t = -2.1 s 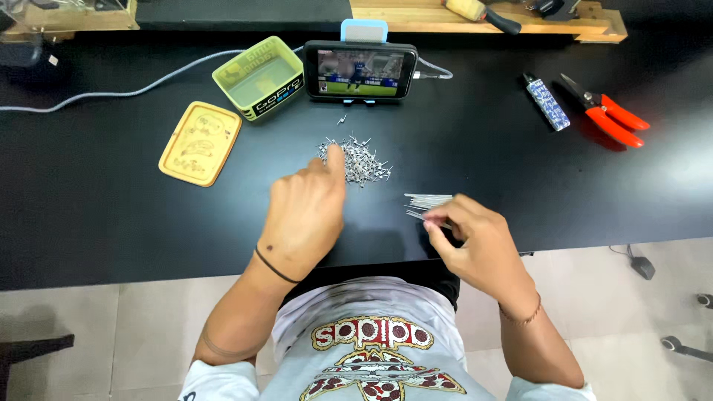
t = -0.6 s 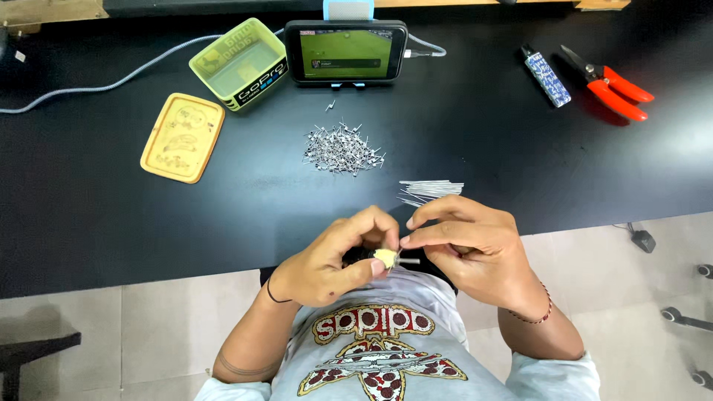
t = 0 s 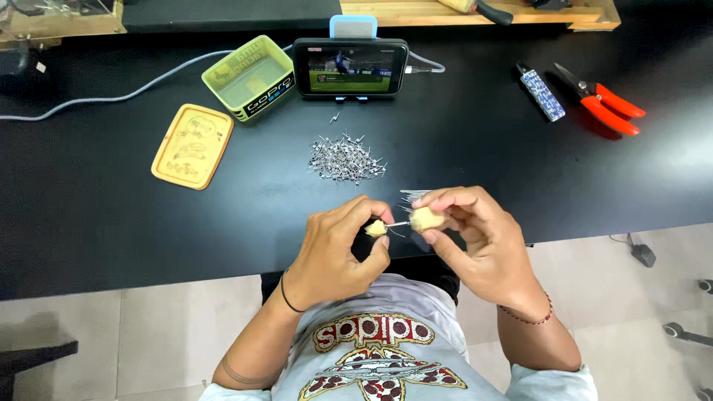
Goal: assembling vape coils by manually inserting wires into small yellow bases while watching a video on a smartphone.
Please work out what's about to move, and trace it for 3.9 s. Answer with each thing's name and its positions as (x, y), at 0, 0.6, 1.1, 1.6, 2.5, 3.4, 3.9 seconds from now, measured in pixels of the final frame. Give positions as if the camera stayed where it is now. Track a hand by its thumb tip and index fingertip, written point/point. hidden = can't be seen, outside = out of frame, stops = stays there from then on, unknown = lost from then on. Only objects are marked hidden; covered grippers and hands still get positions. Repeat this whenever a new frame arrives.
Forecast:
black-handled coil jig with yellow tip and metal rod: (374, 229) (386, 231) (387, 229) (390, 224) (374, 204) (347, 216) (385, 265)
wooden winding tool with yellow head: (430, 218) (419, 225) (416, 224) (418, 222) (447, 201) (464, 222) (460, 249)
thin silver wire: (396, 233) (397, 240) (397, 219) (400, 222) hidden hidden hidden
thin silver wire: hidden hidden hidden hidden hidden (421, 212) (403, 254)
left hand: (388, 239)/(391, 222) (393, 241)/(395, 217) (388, 236)/(394, 218) (393, 231)/(389, 226) (372, 220)/(375, 188) (359, 227)/(348, 205) (388, 271)/(394, 262)
right hand: (427, 232)/(432, 210) (418, 223)/(427, 223) (420, 215)/(426, 225) (424, 194)/(428, 236) (450, 206)/(436, 187) (442, 212)/(440, 210) (425, 236)/(410, 246)

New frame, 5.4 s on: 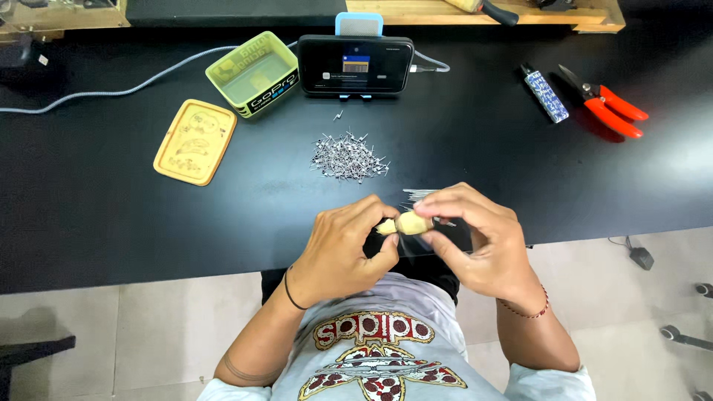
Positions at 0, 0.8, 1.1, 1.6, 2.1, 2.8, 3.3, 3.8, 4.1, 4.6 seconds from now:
black-handled coil jig with yellow tip and metal rod: (385, 227) (392, 230) (388, 227) (393, 224) (356, 184) (359, 218) (390, 264) (382, 234) stops
wooden winding tool with yellow head: (416, 223) (419, 226) (416, 224) (421, 220) (465, 215) (475, 225) (464, 250) (457, 250) (451, 247) hidden
thin silver wire: (400, 239) (400, 229) (401, 225) (405, 220) hidden hidden hidden hidden hidden hidden
thin silver wire: hidden hidden hidden hidden hidden (425, 212) (406, 256) (396, 238) stops
left hand: (395, 237)/(398, 223) (391, 235)/(410, 218) (393, 231)/(399, 216) (396, 223)/(390, 220) (346, 198)/(348, 178) (371, 228)/(364, 203) (393, 270)/(397, 259) (391, 244)/(399, 230) (390, 237)/(400, 226) (386, 241)/(396, 233)
right hand: (420, 230)/(418, 217) (427, 196)/(416, 224) (425, 207)/(432, 231) (428, 198)/(431, 235) (444, 206)/(427, 198) (445, 215)/(434, 205) (429, 236)/(414, 246) (417, 241)/(407, 241) (409, 243)/(406, 241) (420, 236)/(409, 242)

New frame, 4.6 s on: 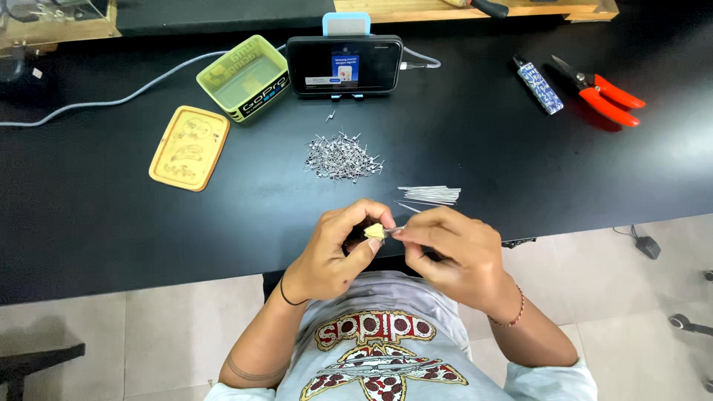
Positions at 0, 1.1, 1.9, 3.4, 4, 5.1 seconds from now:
black-handled coil jig with yellow tip and metal rod: (372, 232) (380, 227) (382, 226) (376, 215) (335, 190) (376, 243)
wooden winding tool with yellow head: hidden (408, 222) (412, 222) (422, 202) hidden (454, 250)
thin silver wire: (387, 236) (394, 232) (394, 241) (388, 209) hidden hidden
thin silver wire: hidden hidden hidden hidden (416, 210) (392, 247)
left hand: (377, 239)/(387, 231) (395, 235)/(393, 224) (385, 235)/(395, 216) (384, 233)/(376, 200) (362, 217)/(335, 176) (383, 252)/(393, 239)
right hand: (412, 234)/(400, 240) (417, 227)/(415, 225) (416, 233)/(415, 215) (431, 205)/(420, 190) (432, 215)/(432, 218) (416, 240)/(403, 247)

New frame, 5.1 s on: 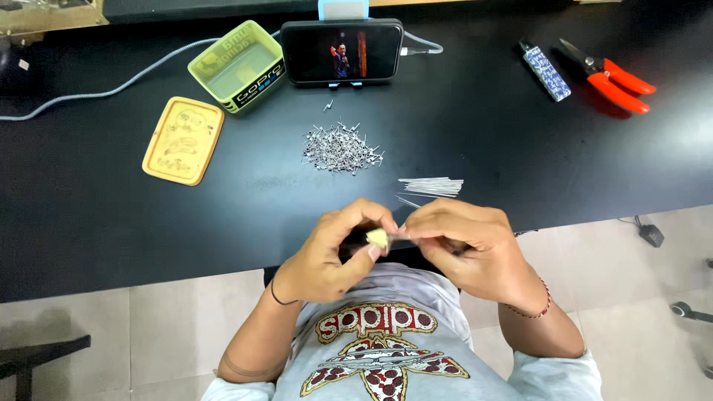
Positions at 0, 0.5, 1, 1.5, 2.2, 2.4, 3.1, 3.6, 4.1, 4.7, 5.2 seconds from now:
black-handled coil jig with yellow tip and metal rod: (374, 237) (369, 222) (379, 220) (385, 221) (388, 219) (383, 212) (364, 200) (331, 174) (330, 205) (367, 237) (387, 263)
wooden winding tool with yellow head: (455, 244) (425, 212) (408, 215) (412, 215) (415, 213) (410, 206) (440, 190) hidden hidden (475, 232) (461, 252)
thin silver wire: (391, 242) (390, 227) (399, 233) (394, 232) (399, 216) (391, 216) (382, 195) hidden hidden hidden hidden
thin silver wire: hidden hidden hidden hidden hidden hidden hidden (413, 202) (418, 207) (413, 218) (404, 255)
left hand: (382, 247)/(392, 234) (387, 231)/(387, 217) (391, 229)/(391, 216) (384, 226)/(397, 211) (390, 224)/(399, 213) (381, 218)/(395, 205) (374, 216)/(358, 188) (360, 201)/(330, 166) (349, 212)/(324, 194) (375, 251)/(377, 226) (391, 266)/(398, 255)
right hand: (416, 234)/(402, 242) (422, 226)/(428, 206) (411, 222)/(409, 207) (412, 229)/(417, 210) (423, 186)/(419, 220) (412, 217)/(417, 196) (442, 195)/(428, 176) (434, 209)/(434, 211) (433, 213)/(432, 209) (435, 222)/(423, 220) (425, 236)/(408, 249)

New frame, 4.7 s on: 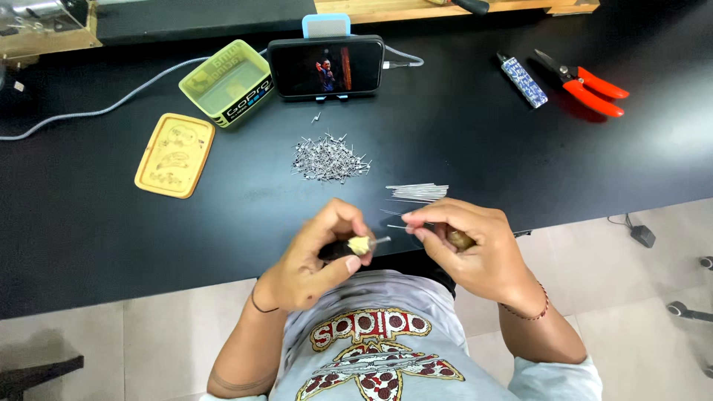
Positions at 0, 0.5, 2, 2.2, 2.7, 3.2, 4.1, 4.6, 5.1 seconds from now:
black-handled coil jig with yellow tip and metal rod: (355, 245) (374, 270) (369, 271) (369, 271) (369, 272) (360, 246) (365, 236) (377, 243) (376, 237)
wooden winding tool with yellow head: (458, 237) (444, 257) hidden hidden hidden hidden (391, 231) (403, 235) (402, 229)
thin silver wire: (399, 226) (390, 262) (384, 264) (383, 264) (384, 266) (376, 250) (382, 244) stops
left hand: (363, 258)/(364, 235) (378, 272)/(385, 262) (373, 275)/(376, 264) (372, 275)/(375, 264) (372, 277)/(375, 264) (370, 252)/(378, 240) (379, 242)/(377, 232) (369, 247)/(389, 228) (373, 243)/(391, 224)
right hand: (420, 229)/(408, 227) (411, 243)/(394, 255) (405, 239)/(387, 254) (403, 245)/(389, 255) (405, 247)/(388, 257) (395, 253)/(382, 257) (402, 236)/(395, 226) (407, 207)/(420, 251) (413, 202)/(418, 237)

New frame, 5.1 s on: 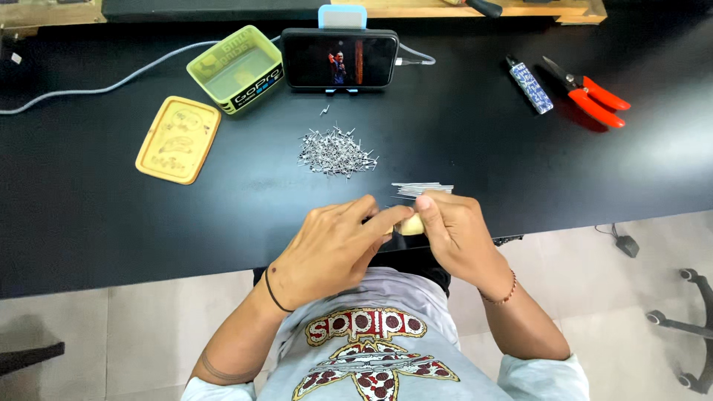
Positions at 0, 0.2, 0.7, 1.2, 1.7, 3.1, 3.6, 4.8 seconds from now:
black-handled coil jig with yellow tip and metal rod: (388, 231) (378, 225) (376, 223) (375, 221) hidden (382, 266) (370, 228) (386, 228)
thin silver wire: (388, 235) (387, 235) (387, 224) (389, 216) hidden hidden hidden hidden
thin silver wire: hidden hidden hidden hidden (401, 210) (397, 258) (393, 240) hidden
left hand: (383, 236)/(403, 218) (380, 232)/(388, 219) (378, 227)/(384, 211) (375, 233)/(371, 218) (306, 185)/(311, 160) (386, 272)/(391, 260) (382, 235)/(389, 221) (382, 232)/(401, 214)
right hand: (424, 197)/(426, 234) (409, 229)/(414, 213) (409, 221)/(413, 213) (411, 221)/(409, 201) (411, 243)/(414, 220) (412, 240)/(403, 253) (405, 248)/(392, 237) (421, 203)/(404, 199)

